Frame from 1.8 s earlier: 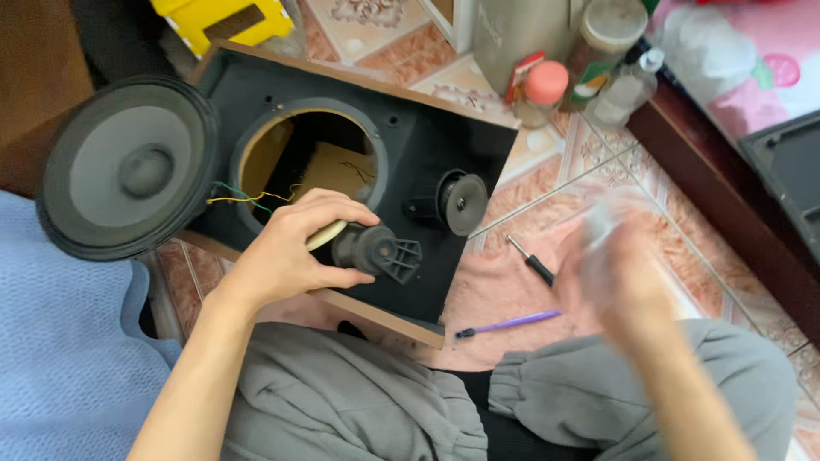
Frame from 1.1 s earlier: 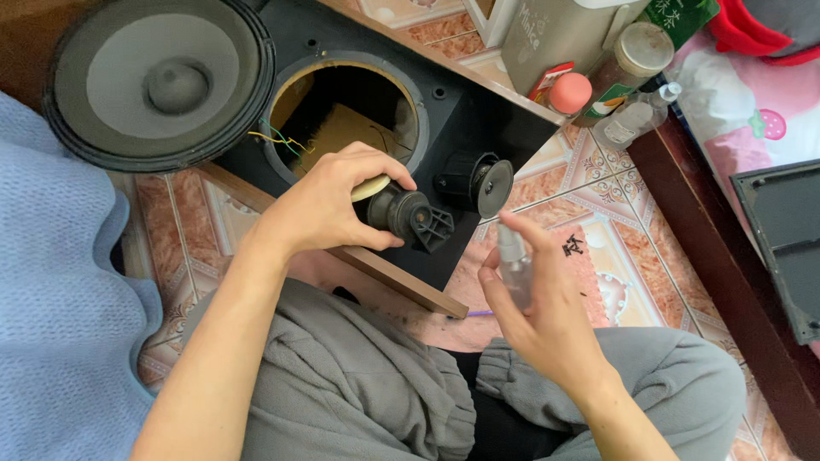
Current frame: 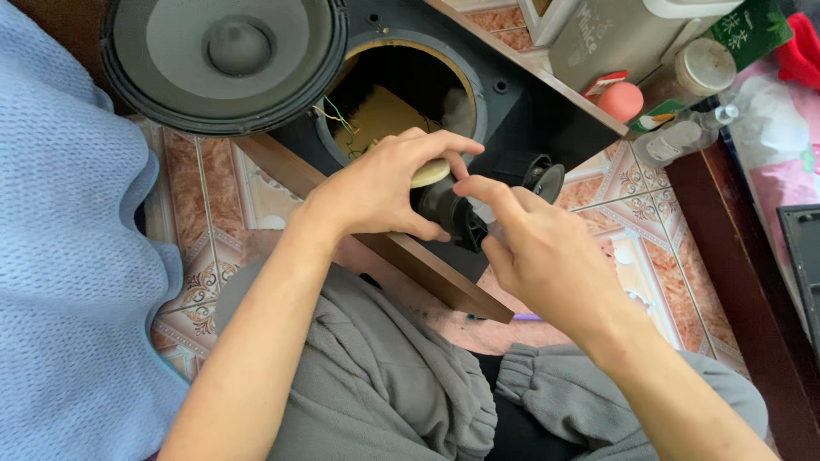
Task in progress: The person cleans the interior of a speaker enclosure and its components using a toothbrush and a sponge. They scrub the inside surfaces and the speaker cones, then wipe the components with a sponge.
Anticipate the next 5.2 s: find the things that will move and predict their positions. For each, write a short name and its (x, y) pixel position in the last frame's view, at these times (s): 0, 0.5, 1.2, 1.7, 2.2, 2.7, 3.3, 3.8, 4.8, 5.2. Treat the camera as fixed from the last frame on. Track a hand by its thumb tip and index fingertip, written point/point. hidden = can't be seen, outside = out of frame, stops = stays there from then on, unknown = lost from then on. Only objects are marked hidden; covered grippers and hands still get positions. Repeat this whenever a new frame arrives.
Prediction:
small clear spray bottle: (489, 220) (540, 219) (607, 243) (606, 215) stops
purple toothbrush: (527, 318) (527, 318) (527, 318) (527, 318) (509, 319) (510, 241) (522, 245) (528, 262) (522, 278) (526, 282)
small black tweeter with bracket: (452, 211) (461, 213) stops
left hand: (441, 239)/(482, 156) (444, 238)/(480, 162) (427, 224)/(469, 182) (455, 253)/(477, 188) (456, 239)/(481, 189) stops
right hand: (501, 241)/(467, 186) (522, 243)/(515, 182) (578, 254)/(603, 202) (585, 211)/(616, 201) (510, 333)/(522, 322) (514, 263)/(512, 261) (526, 268)/(526, 278) (532, 283)/(534, 294) (524, 296)/(527, 312) (526, 304)/(528, 317)

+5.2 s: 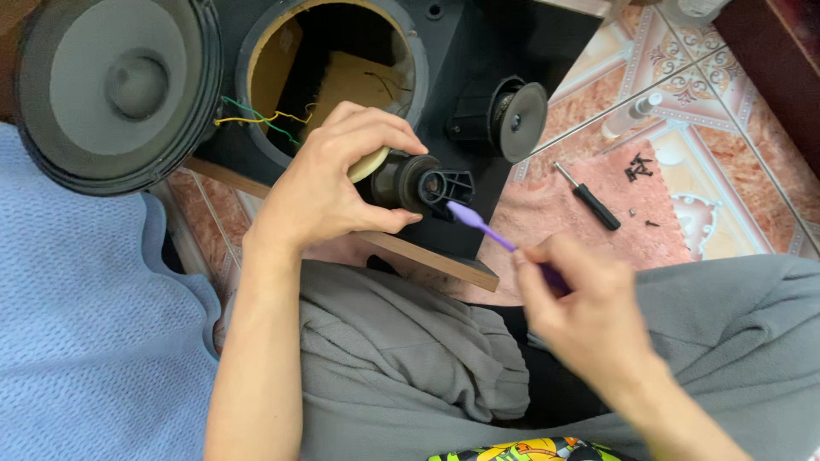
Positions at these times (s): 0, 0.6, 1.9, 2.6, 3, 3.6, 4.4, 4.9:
purple toothbrush: (505, 243) (505, 229) (472, 111) (491, 115) (490, 128) (556, 208) (439, 109) (402, 126)
right hand: (520, 262)/(525, 276) (529, 247)/(542, 266) (474, 95)/(472, 105) (500, 96)/(506, 108) (498, 116)/(503, 131) (588, 224)/(594, 227) (486, 94)/(484, 104) (427, 151)/(433, 157)

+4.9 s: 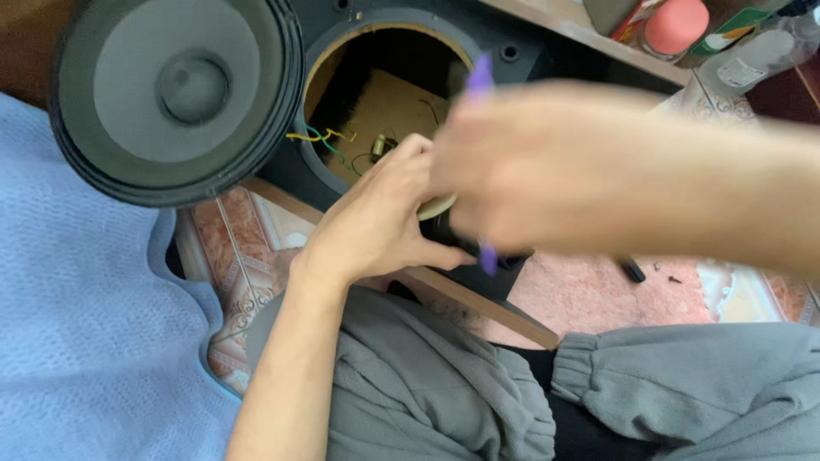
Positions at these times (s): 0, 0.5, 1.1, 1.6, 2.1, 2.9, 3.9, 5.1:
purple toothbrush: (484, 173) (481, 191) (501, 148) (549, 196) (576, 207) (525, 211) (497, 220) (550, 238)
small black tweeter with bracket: (461, 234) (473, 237) (481, 232) (478, 231) (479, 223) (479, 224) (473, 226) (470, 226)
left hand: (463, 265)/(475, 199) (461, 267)/(483, 185) (468, 267)/(478, 198) (464, 265)/(485, 200) (469, 259)/(487, 196) (471, 259)/(487, 198) (465, 258)/(479, 195) (463, 264)/(481, 202)
right hand: (499, 198)/(502, 205) (501, 168)/(494, 182) (546, 118)/(520, 139) (577, 192)/(569, 199) (599, 206)/(586, 206) (555, 205)/(543, 200) (509, 181)/(531, 194) (611, 237)/(600, 250)

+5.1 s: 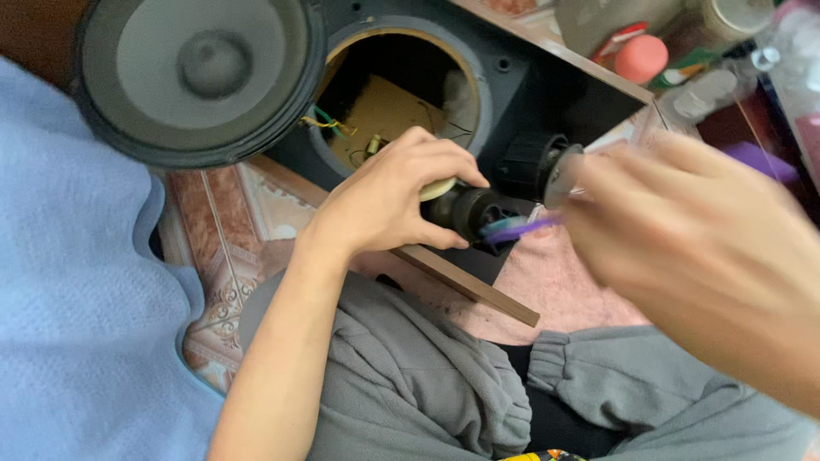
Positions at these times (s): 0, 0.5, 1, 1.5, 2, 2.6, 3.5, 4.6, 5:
purple toothbrush: (545, 223) (531, 268) (541, 236) (551, 211) (529, 210) (492, 236) (574, 236) (573, 262) (594, 270)
round pale yellow sponge: (437, 188) (436, 186) (430, 187) (435, 189) (432, 181) (433, 191) hidden (488, 181) (509, 200)
small black tweeter with bracket: (471, 214) (473, 216) (474, 211) (482, 216) (478, 215) (481, 217) (506, 237) (526, 221) (537, 228)
left hand: (463, 249)/(483, 191) (461, 248)/(480, 195) (461, 245)/(481, 188) (472, 239)/(488, 185) (464, 240)/(475, 152) (468, 238)/(491, 182) (479, 252)/(508, 208) (466, 208)/(534, 169) (478, 220)/(561, 194)
right hand: (597, 221)/(588, 233) (573, 299)/(556, 282) (561, 252)/(549, 257) (565, 215)/(552, 216) (548, 216)/(535, 216) (508, 252)/(491, 254) (523, 269)/(528, 229) (509, 256)/(517, 221) (530, 255)/(530, 229)

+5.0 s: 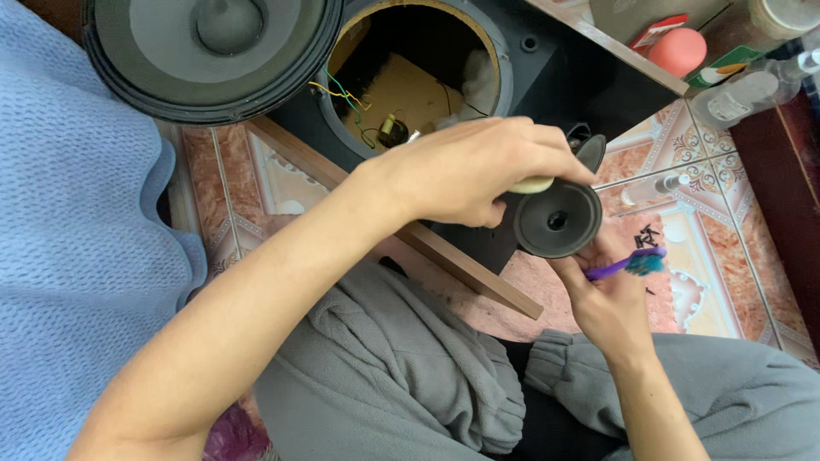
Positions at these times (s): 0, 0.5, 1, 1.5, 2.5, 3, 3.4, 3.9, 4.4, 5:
purple toothbrush: (612, 268) (630, 272) (621, 271) (617, 246) (576, 262) (564, 267) (595, 239) (607, 191) (610, 178) (615, 250)
round pale yellow sponge: (530, 184) (519, 187) (527, 164) (558, 159) (537, 171) (533, 169) (531, 176) (519, 187) (517, 185) (513, 195)
small black tweeter with bracket: (557, 218) (572, 208) (574, 216) (563, 200) (547, 190) (544, 187) (542, 197) (533, 207) (532, 209) (537, 217)
left hand: (496, 203)/(587, 181) (488, 228)/(564, 156) (503, 207)/(574, 180) (511, 212)/(603, 167) (490, 214)/(572, 156) (489, 214)/(570, 155) (487, 214)/(574, 172) (480, 215)/(568, 184) (481, 215)/(563, 184) (482, 219)/(567, 192)
right hand: (546, 247)/(548, 220) (549, 248)/(557, 236) (547, 252)/(556, 262) (551, 240)/(560, 257) (583, 270)/(589, 262) (577, 274)/(575, 268) (619, 249)/(613, 225) (634, 191)/(631, 182) (611, 177)/(633, 181) (580, 258)/(596, 195)

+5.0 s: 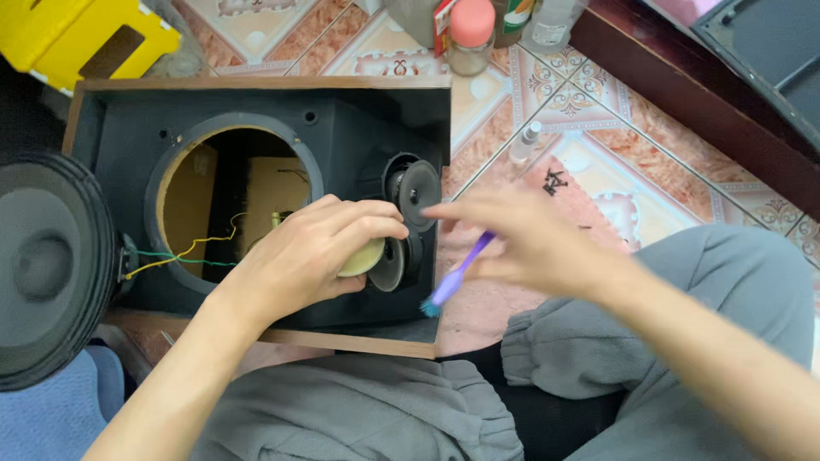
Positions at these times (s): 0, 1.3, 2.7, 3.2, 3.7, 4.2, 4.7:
purple toothbrush: (471, 255) (450, 185) (441, 263) (409, 263) (407, 232) (425, 267) (432, 240)
round pale yellow sponge: (363, 256) (388, 272) (337, 298) (335, 300) (334, 302) (330, 300) (331, 296)
small black tweeter with bracket: (396, 261) (422, 279) (377, 302) (376, 306) (377, 310) (371, 309) (377, 302)
left hand: (358, 285)/(398, 232) (401, 270)/(417, 285) (380, 347)/(381, 263) (365, 346)/(378, 265) (357, 351)/(377, 265) (356, 348)/(375, 266) (353, 347)/(380, 270)
right hand: (447, 279)/(427, 216) (423, 209)/(408, 203) (425, 289)/(444, 263) (407, 279)/(417, 250) (411, 237)/(420, 210) (424, 274)/(449, 252) (431, 249)/(449, 239)

